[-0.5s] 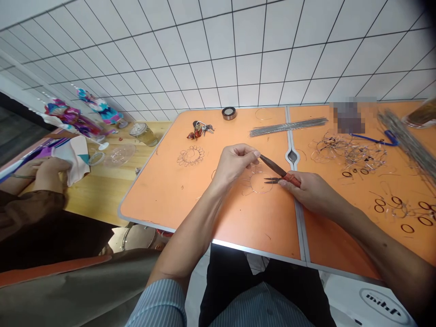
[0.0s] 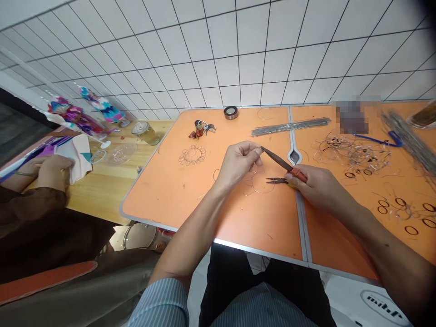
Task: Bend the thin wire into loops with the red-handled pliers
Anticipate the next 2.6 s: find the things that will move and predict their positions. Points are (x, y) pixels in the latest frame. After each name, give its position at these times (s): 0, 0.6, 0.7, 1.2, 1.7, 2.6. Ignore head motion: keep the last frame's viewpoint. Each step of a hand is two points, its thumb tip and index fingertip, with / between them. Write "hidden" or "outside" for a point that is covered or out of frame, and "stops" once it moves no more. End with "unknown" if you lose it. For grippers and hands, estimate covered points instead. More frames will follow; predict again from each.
right hand: (286, 174)/(299, 185) (294, 174)/(291, 177) (295, 174)/(294, 178) (293, 176)/(294, 181) (292, 175)/(291, 181) (284, 178)/(292, 189)

